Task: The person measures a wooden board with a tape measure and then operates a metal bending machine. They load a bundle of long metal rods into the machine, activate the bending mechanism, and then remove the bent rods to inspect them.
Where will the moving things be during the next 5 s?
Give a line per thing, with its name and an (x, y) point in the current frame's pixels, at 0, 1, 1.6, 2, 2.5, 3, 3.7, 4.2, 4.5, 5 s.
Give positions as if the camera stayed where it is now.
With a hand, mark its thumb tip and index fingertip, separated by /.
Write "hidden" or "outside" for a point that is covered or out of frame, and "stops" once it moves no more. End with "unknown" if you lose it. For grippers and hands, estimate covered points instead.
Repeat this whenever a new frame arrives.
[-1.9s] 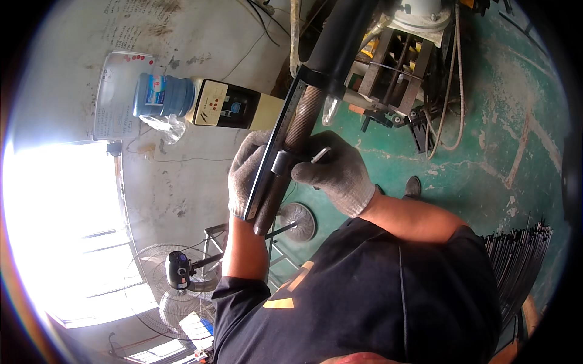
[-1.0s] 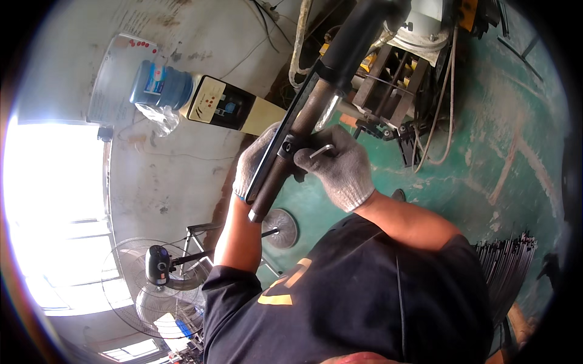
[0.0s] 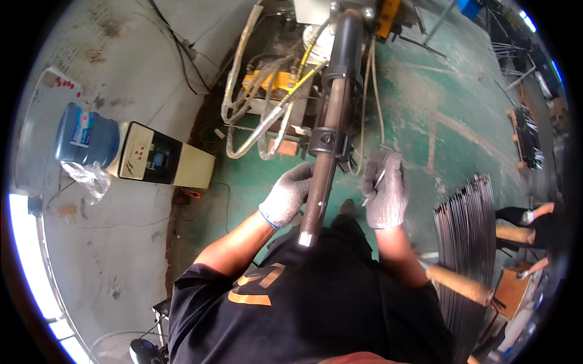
silver hex key: (378, 180) (241, 166) (304, 69) (319, 75) (357, 84) (366, 111) (360, 121) (354, 129) (350, 136) (311, 120)
left hand: (321, 180)/(327, 175) (254, 168)/(257, 167) (313, 102)/(312, 105) (328, 104)/(325, 105) (335, 112)/(345, 107) (333, 137)/(342, 128) (394, 137)/(388, 135) (387, 142)/(373, 155) (354, 183)/(344, 188) (351, 184)/(356, 174)
right hand: (392, 156)/(376, 159) (281, 168)/(272, 168) (369, 129)/(325, 119) (365, 127)/(325, 121) (363, 128)/(325, 122) (363, 126)/(331, 117) (353, 115)/(330, 107) (349, 112)/(332, 96) (348, 117)/(330, 103) (352, 115)/(332, 109)

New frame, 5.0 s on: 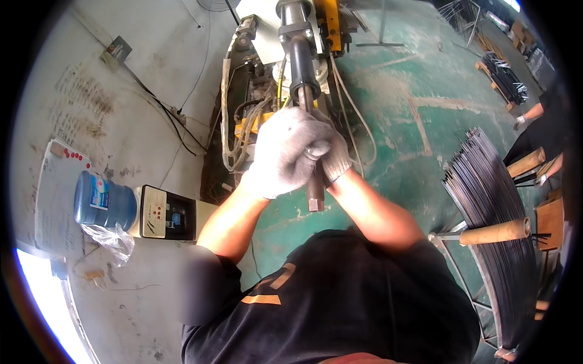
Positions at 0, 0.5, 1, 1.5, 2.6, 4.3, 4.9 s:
silver hex key: (287, 123) (272, 125) (263, 127) hidden (325, 208) (490, 206) (494, 198)
left hand: (328, 145)/(327, 134) (294, 84)/(296, 80) (272, 129)/(277, 136) (287, 168)/(294, 170) (320, 205)/(326, 208) (446, 147)/(445, 152) (444, 105)/(442, 108)
right hand: (320, 110)/(304, 112) (320, 113)/(304, 117) (322, 115)/(295, 125) (330, 140)/(319, 146) (335, 138)/(325, 133) (483, 200)/(478, 203) (482, 190)/(478, 198)

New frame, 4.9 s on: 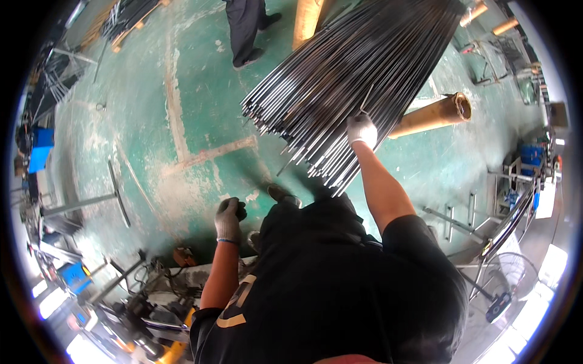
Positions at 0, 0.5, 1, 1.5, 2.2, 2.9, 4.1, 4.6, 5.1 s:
bundle of long black metal rods: hidden hidden hidden hidden hidden (348, 69) (300, 79) (245, 132) (176, 194)
left hand: (235, 199)/(238, 198) (233, 157)/(237, 158) (236, 129)/(239, 132) (254, 93)/(254, 98) (244, 80)/(244, 85) (252, 79)/(252, 84) (317, 76)/(314, 84) (295, 100)/(288, 107) (279, 114)/(270, 112)
right hand: (349, 117)/(356, 120) (297, 115)/(318, 121) (311, 114)/(318, 116) (301, 114)/(307, 118) (292, 104)/(313, 113) (295, 110)/(302, 123) (224, 165)/(216, 169) (197, 177)/(204, 185) (132, 256)/(136, 258)

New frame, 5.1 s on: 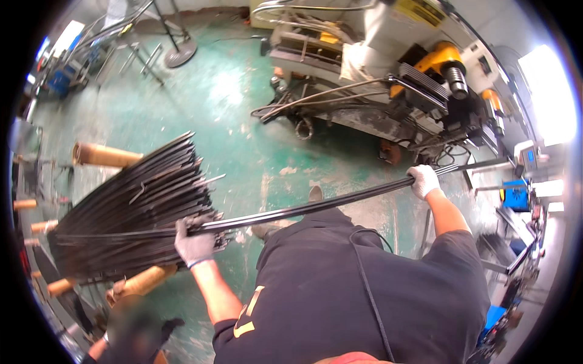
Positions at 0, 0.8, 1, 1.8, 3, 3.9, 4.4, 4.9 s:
bundle of long black metal rods: (305, 209) (406, 98) (406, 86) (413, 87) (407, 86) (383, 72) (363, 75) (395, 80)
left hand: (180, 217)/(184, 223) (271, 10)/(277, 8) (290, 19)/(298, 23) (299, 39)/(309, 41) (334, 42)/(341, 44) (232, 37)/(243, 35) (193, 40)/(195, 37) (197, 32)/(201, 34)
right hand: (416, 181)/(412, 176) (460, 147)/(456, 144) (464, 133)/(460, 132) (467, 115)/(463, 115) (452, 111)/(447, 109) (467, 129)/(459, 128) (408, 164)/(402, 166) (393, 186)/(395, 186)

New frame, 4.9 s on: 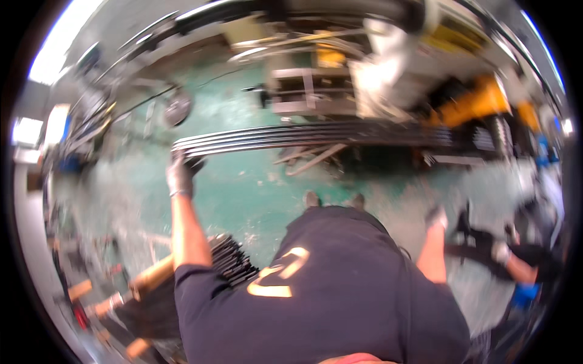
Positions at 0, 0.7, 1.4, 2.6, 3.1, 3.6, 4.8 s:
bundle of long black metal rods: (428, 136) (497, 137) stops
left hand: (180, 148)/(185, 144) (186, 166)/(197, 163) (381, 167)/(376, 165) (340, 192)/(337, 191) (354, 185)/(350, 188) (331, 144)/(342, 143) unknown
right hand: (431, 222)/(432, 218) (431, 194)/(428, 199) (456, 178)/(453, 182) (443, 196)/(439, 201) (446, 202)/(442, 208) (460, 194)/(457, 197) unknown

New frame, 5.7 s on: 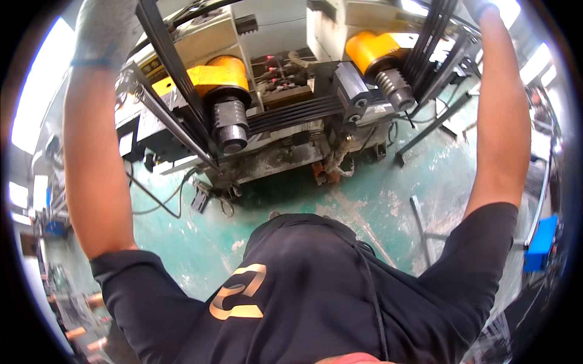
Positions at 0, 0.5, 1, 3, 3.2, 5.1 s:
bundle of long black metal rods: (296, 114) (291, 113) (295, 121) (319, 155) (316, 194) (344, 345)
left hand: outside outside outside/(140, 1) (72, 151)/(68, 145) (120, 269)/(112, 253) outside

